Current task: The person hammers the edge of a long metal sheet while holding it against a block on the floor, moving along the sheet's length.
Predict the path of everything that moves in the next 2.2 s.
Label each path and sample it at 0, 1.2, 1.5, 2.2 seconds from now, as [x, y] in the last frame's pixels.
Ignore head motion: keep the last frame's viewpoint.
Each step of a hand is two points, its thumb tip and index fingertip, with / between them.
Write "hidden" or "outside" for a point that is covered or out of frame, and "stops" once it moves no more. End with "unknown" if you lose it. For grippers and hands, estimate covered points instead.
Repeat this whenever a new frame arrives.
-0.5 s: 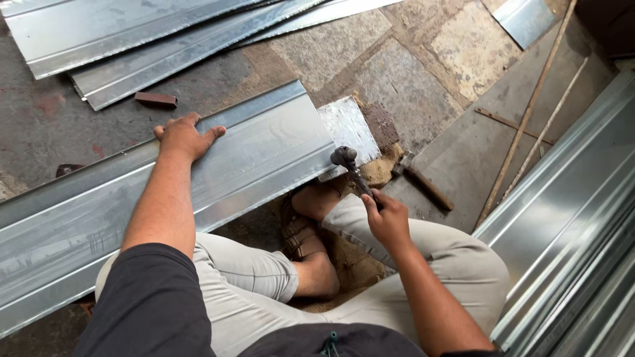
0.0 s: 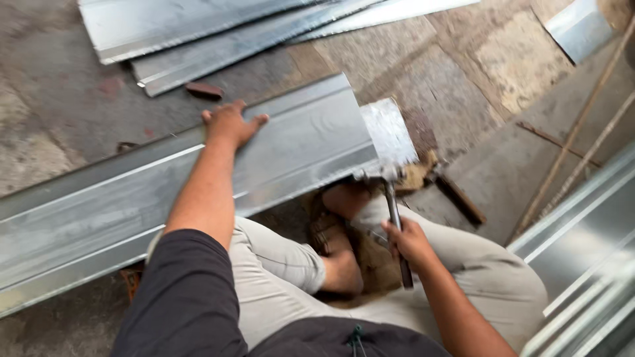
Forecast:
ball-peen hammer: [393, 213] [435, 212] [442, 230] [442, 230]
left hand: [267, 121]/[242, 107] [209, 129]/[187, 132] [209, 126]/[188, 134] [210, 131]/[190, 137]
right hand: [383, 221]/[388, 229] [447, 228]/[458, 225] [436, 314]/[423, 295] outside

